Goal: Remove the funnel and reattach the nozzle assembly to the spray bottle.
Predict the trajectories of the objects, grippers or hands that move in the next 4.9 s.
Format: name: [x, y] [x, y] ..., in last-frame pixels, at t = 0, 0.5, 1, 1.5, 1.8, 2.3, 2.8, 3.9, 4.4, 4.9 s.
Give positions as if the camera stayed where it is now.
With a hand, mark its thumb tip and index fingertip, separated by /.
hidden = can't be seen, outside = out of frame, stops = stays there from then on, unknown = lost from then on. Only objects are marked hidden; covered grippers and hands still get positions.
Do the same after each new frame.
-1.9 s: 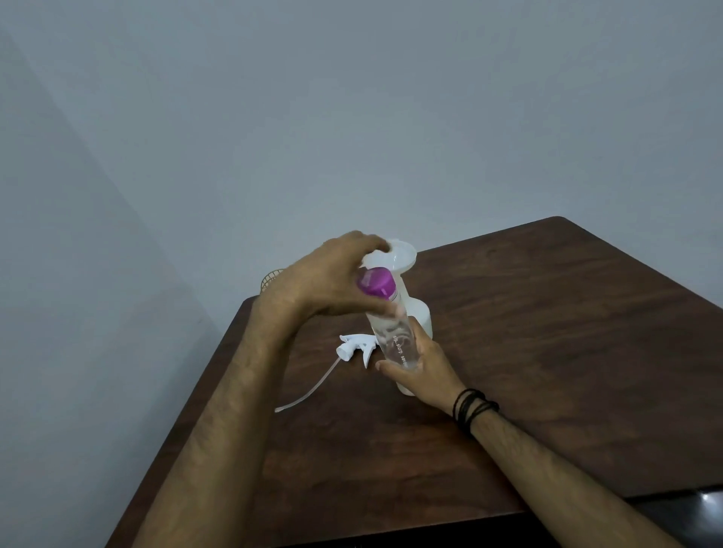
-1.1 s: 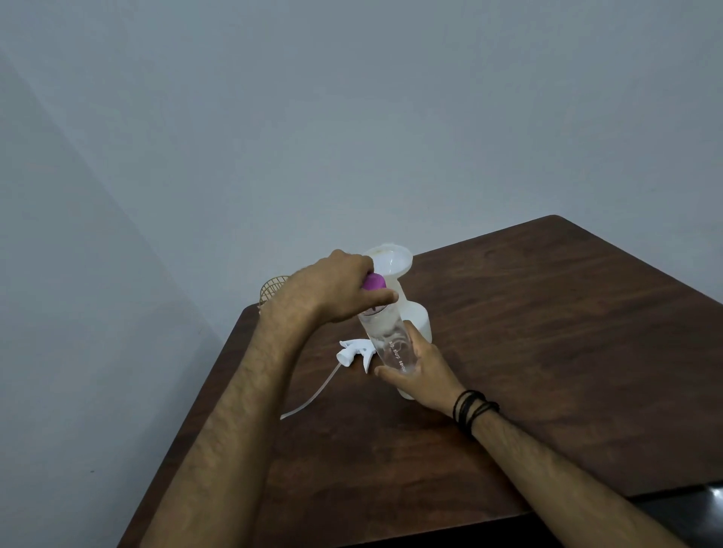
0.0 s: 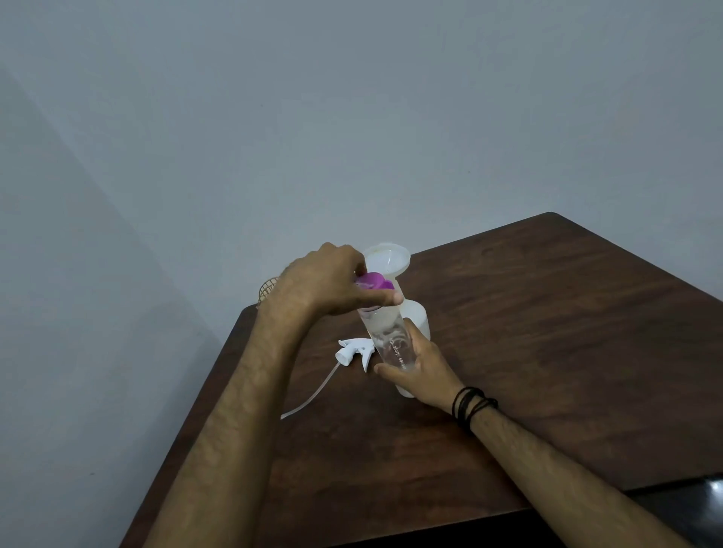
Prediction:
clear plastic bottle: [391, 337] [390, 336] [392, 335] [394, 335] [395, 335] [507, 296] [547, 241] [531, 204] stops
purple bottle cap: [376, 282] [374, 287] [378, 283] [376, 287] [374, 282] [500, 238] [543, 187] [527, 158] stops
left hand: [399, 297]/[363, 276] [398, 285]/[361, 281] [387, 300]/[378, 280] [381, 306]/[387, 274] [400, 297]/[384, 264] [496, 349]/[475, 309] [532, 319]/[500, 294] [527, 304]/[495, 282] [499, 339]/[477, 311] [410, 359]/[407, 351]
right hand: [375, 364]/[383, 329] [376, 364]/[383, 329] [378, 363]/[385, 329] [380, 363]/[386, 326] [381, 364]/[386, 325] [481, 324]/[500, 283] [521, 273]/[546, 254] [520, 248]/[560, 232] [503, 298]/[521, 279] [394, 306]/[411, 276]

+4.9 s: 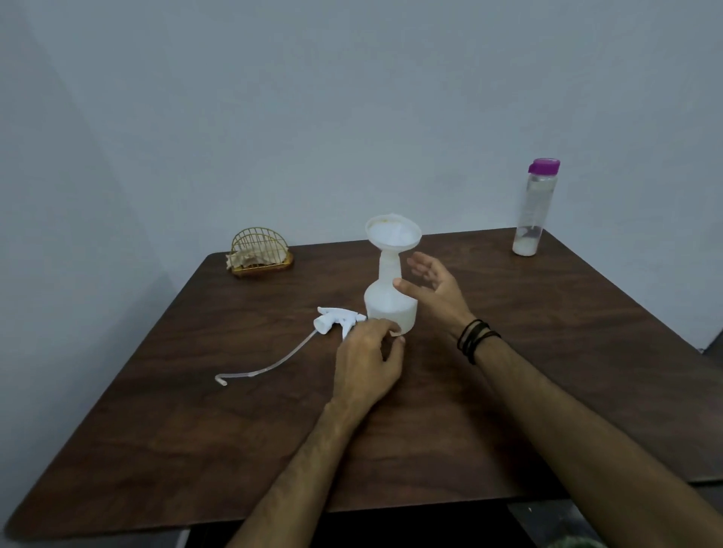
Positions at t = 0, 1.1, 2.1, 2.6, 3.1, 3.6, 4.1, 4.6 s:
white funnel: [393, 233] [483, 299] [482, 315] stops
white spray nozzle with tube: [337, 319] [337, 319] [323, 238] [276, 121] [260, 103] [310, 131] [388, 225] [401, 241]
left hand: [399, 339]/[396, 331] [405, 340]/[371, 292] [319, 247]/[317, 260] [299, 134]/[313, 140] [290, 117]/[302, 117] [330, 147]/[339, 149] [395, 238]/[397, 231] [401, 251]/[394, 237]
right hand: [393, 283]/[412, 256] [480, 282]/[489, 284] [399, 319]/[412, 303] [353, 270]/[355, 257] [405, 198]/[394, 195] [388, 238]/[382, 246] [377, 273]/[383, 262] [385, 280]/[390, 264]

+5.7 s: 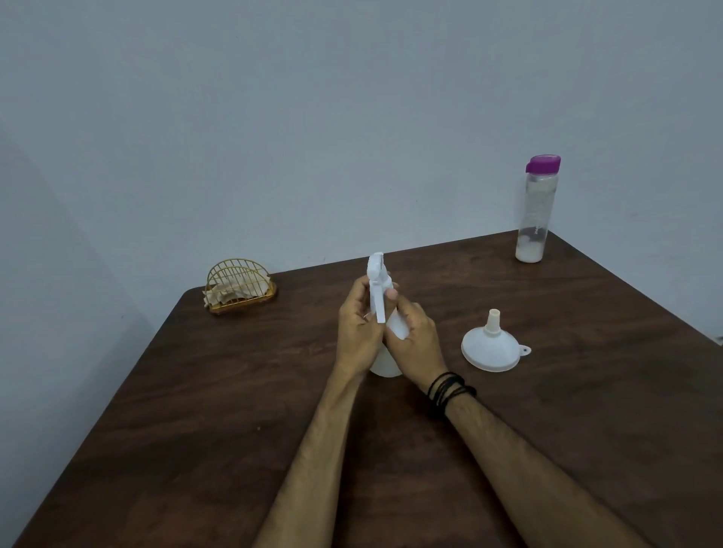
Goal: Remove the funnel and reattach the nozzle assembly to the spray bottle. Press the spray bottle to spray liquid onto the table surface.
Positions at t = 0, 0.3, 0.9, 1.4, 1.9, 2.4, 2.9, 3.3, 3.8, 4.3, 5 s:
white funnel: [491, 346] [491, 346] [491, 346] [491, 346] [491, 346] [491, 346] [491, 346] [491, 346] [491, 346] [491, 346] [494, 303]
white spray nozzle with tube: [377, 273] [374, 272] [375, 271] [370, 271] [366, 270] [365, 270] [362, 269] [364, 269] [365, 278] [370, 279] [400, 258]
white spray bottle: [391, 337] [387, 335] [389, 336] [387, 337] [385, 340] [385, 342] [387, 349] [404, 366] [408, 407] [395, 394] [434, 346]
left hand: [390, 289]/[390, 278] [372, 290]/[370, 277] [387, 289]/[377, 278] [374, 286]/[382, 280] [381, 286]/[387, 280] [382, 286]/[388, 280] [379, 290]/[385, 284] [384, 292]/[396, 302] [381, 304]/[398, 323] [424, 355]/[389, 329] [458, 354]/[410, 302]
right hand: [375, 315]/[379, 303] [371, 316]/[380, 312] [376, 313]/[380, 310] [373, 313]/[376, 308] [374, 312]/[376, 304] [373, 317]/[376, 308] [370, 318]/[376, 305] [379, 351]/[395, 314] [434, 332]/[440, 336] [449, 325]/[454, 325] [470, 314]/[503, 289]

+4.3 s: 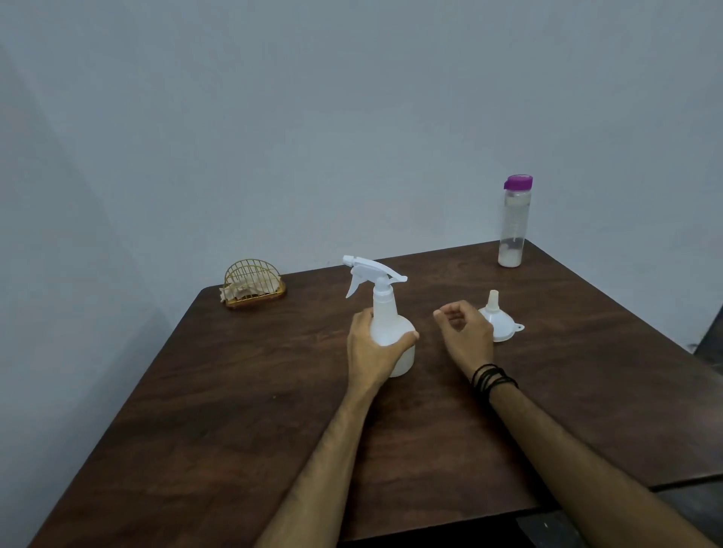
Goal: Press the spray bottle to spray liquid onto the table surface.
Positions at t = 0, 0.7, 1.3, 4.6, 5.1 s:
white funnel: [497, 322] [475, 295] [458, 259] [463, 264] [463, 264]
white spray nozzle with tube: [372, 271] [397, 255] [398, 253] [424, 280] [415, 237]
white spray bottle: [392, 336] [416, 317] [416, 313] [462, 357] [431, 297]
left hand: [416, 334]/[386, 314] [444, 335]/[405, 293] [444, 334]/[404, 289] [508, 368]/[445, 352] [465, 311]/[410, 289]
right hand: [437, 312]/[442, 313] [456, 307]/[484, 286] [446, 269]/[468, 256] [448, 287]/[435, 319] [449, 330]/[451, 308]

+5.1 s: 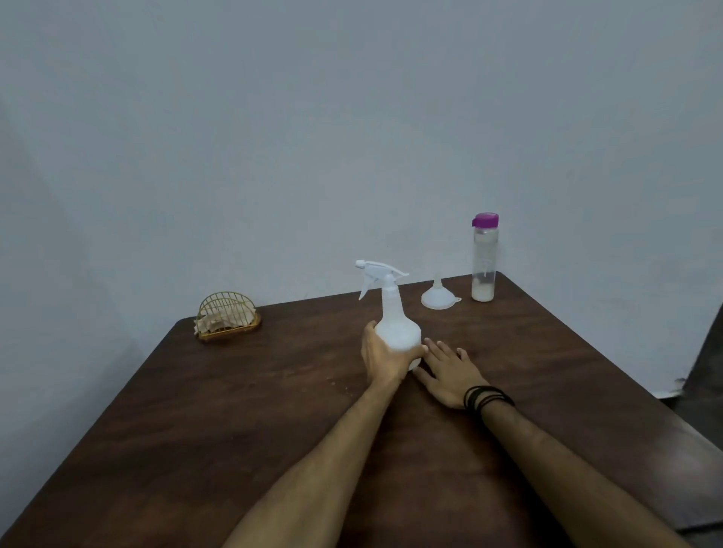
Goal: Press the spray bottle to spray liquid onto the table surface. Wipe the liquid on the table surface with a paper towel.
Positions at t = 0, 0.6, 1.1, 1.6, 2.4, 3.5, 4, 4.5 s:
white spray nozzle with tube: [380, 272] [375, 244] stops
white spray bottle: [398, 332] [387, 289] stops
beige paper towel: hidden hidden hidden hidden hidden [199, 315] [209, 266] [225, 336]
left hand: [428, 347]/[377, 324] [409, 300]/[369, 284] [368, 322]/[338, 302] [249, 364]/[230, 353] [246, 362]/[227, 351] [247, 363]/[228, 350] [247, 362]/[227, 349] [189, 341]/[209, 337]
right hand: [416, 366]/[420, 342] [396, 332]/[406, 312] [398, 333]/[406, 315] [323, 346]/[321, 329] [209, 296]/[215, 301] [184, 306]/[195, 304] [213, 242]/[205, 239] [220, 312]/[213, 305]

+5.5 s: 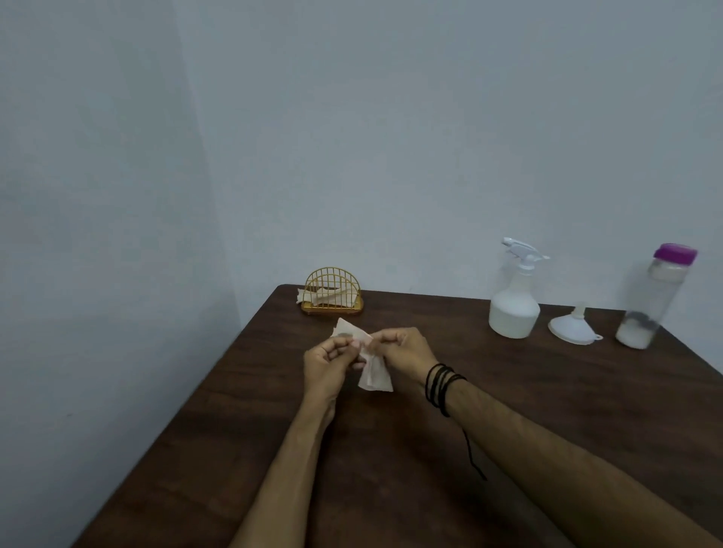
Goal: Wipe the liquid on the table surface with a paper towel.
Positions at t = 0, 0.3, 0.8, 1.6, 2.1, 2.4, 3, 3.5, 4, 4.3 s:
beige paper towel: [365, 354] [396, 343] [445, 370] [479, 404] [463, 415] [467, 393] [533, 381] [541, 409] [507, 404] [504, 405]
left hand: [358, 348]/[358, 342] [368, 356]/[375, 356] [451, 395]/[425, 363] [456, 382]/[438, 368] [452, 397]/[449, 384] [459, 389]/[458, 367] [420, 398]/[403, 369] stops
right hand: [365, 343]/[362, 342] [416, 337]/[410, 338] [467, 367]/[452, 356] [490, 373]/[479, 364] [473, 397]/[469, 361] [478, 412]/[471, 397] [536, 371]/[531, 369] [521, 376]/[527, 383] [518, 401]/[506, 379] [517, 409]/[507, 406]

